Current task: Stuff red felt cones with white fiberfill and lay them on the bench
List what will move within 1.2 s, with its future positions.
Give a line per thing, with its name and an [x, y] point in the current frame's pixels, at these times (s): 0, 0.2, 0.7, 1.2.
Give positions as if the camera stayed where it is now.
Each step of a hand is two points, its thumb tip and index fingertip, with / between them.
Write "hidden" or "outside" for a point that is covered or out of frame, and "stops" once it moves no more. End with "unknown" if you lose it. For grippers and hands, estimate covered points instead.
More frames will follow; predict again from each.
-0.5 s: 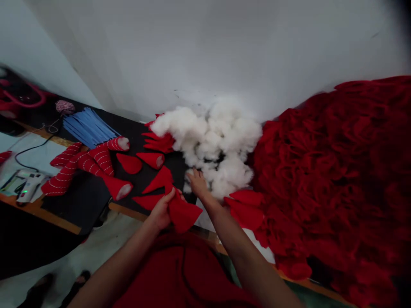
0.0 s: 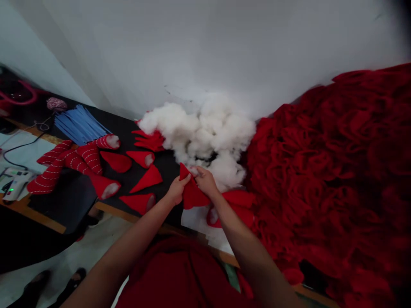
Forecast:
red felt cone: [191, 192] [192, 188] [186, 183] [187, 189]
white fiberfill tuft: [195, 171] [217, 169] [212, 203] [194, 195]
left hand: [192, 175]/[192, 175] [189, 171]/[192, 173] [176, 168]/[183, 166] [186, 182]/[183, 180]
right hand: [195, 176]/[189, 169] [218, 164]/[220, 157] [213, 202]/[212, 196] [195, 200]/[190, 193]

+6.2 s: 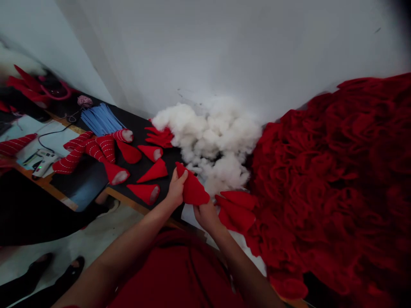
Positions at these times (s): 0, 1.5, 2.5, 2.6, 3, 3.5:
red felt cone: [193, 188] [199, 191] [201, 182] [196, 179] [206, 185] [206, 183]
left hand: [190, 170]/[185, 164] [191, 169]/[192, 170] [196, 174]/[195, 172] [192, 172]/[192, 171] [205, 183]/[202, 175] [208, 183]/[205, 172]

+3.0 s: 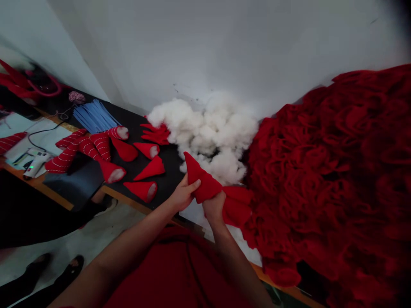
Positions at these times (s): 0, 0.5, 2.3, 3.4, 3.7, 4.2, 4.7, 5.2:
red felt cone: [202, 181] [203, 179] [194, 181] [174, 174] [187, 173] [193, 181] [192, 176] [197, 180]
small white fiberfill tuft: hidden hidden hidden [186, 187] [195, 186] hidden hidden hidden
left hand: [201, 179]/[199, 171] [204, 179]/[202, 169] [191, 168]/[188, 163] [164, 162]/[170, 164] [178, 161]/[186, 164] [187, 168]/[192, 168] [187, 167]/[188, 167] [196, 176]/[197, 170]
right hand: [201, 187]/[200, 182] [200, 188]/[201, 177] [190, 197]/[186, 180] [188, 175]/[185, 173] [204, 196]/[198, 183] [197, 184]/[198, 176] [198, 193]/[192, 181] [191, 192]/[189, 173]

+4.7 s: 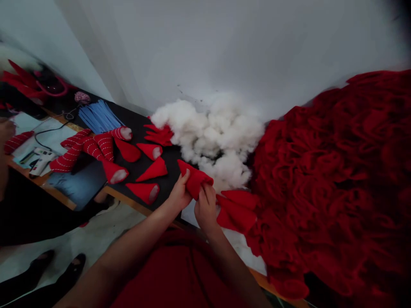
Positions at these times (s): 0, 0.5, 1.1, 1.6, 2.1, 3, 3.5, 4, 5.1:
red felt cone: [195, 180] [200, 184] [195, 181] [198, 187] [191, 179] [171, 176] [190, 179] [189, 177] [205, 176]
white fiberfill tuft: hidden hidden hidden hidden hidden [188, 167] [201, 167] [205, 185] hidden
left hand: [190, 170]/[191, 169] [199, 180]/[200, 173] [187, 165]/[190, 168] [196, 172]/[198, 172] [182, 166]/[188, 169] [164, 163]/[170, 164] [191, 166]/[199, 170] [186, 163]/[192, 168] [198, 186]/[200, 180]
right hand: [201, 197]/[195, 185] [194, 195]/[192, 176] [198, 196]/[197, 182] [192, 199]/[183, 187] [194, 200]/[200, 186] [195, 173]/[189, 170] [201, 178]/[197, 182] [213, 191]/[212, 176] [212, 187]/[212, 177]

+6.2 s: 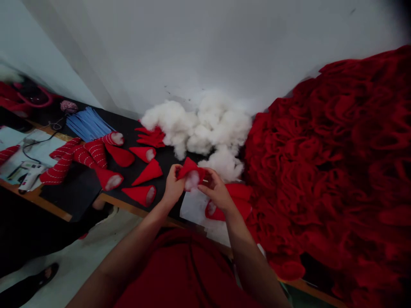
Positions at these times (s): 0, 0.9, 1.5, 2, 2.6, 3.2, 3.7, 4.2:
red felt cone: [191, 171] [193, 175] [184, 177] [193, 178] [174, 173] [168, 169] [172, 168] [172, 168]
left hand: [186, 175]/[185, 170] [185, 187]/[189, 180] [179, 167]/[186, 169] [191, 175]/[199, 175] [168, 163]/[179, 165] unknown
right hand: [197, 185]/[199, 169] [199, 182]/[199, 175] [201, 190]/[200, 181] [191, 195]/[184, 183] [175, 190]/[167, 180] [171, 189]/[165, 172] [172, 182]/[166, 166] [174, 185]/[163, 175]

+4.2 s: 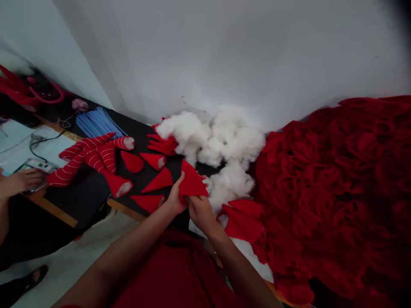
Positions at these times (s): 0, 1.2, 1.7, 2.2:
red felt cone: [191, 182] [192, 185] [173, 184] [178, 180]
left hand: [183, 172]/[197, 173] [186, 177]/[194, 174] [169, 173]/[174, 174] [172, 168]/[178, 170]
right hand: [192, 200]/[181, 189] [192, 199]/[187, 185] [199, 198]/[193, 190] [201, 179]/[199, 174]

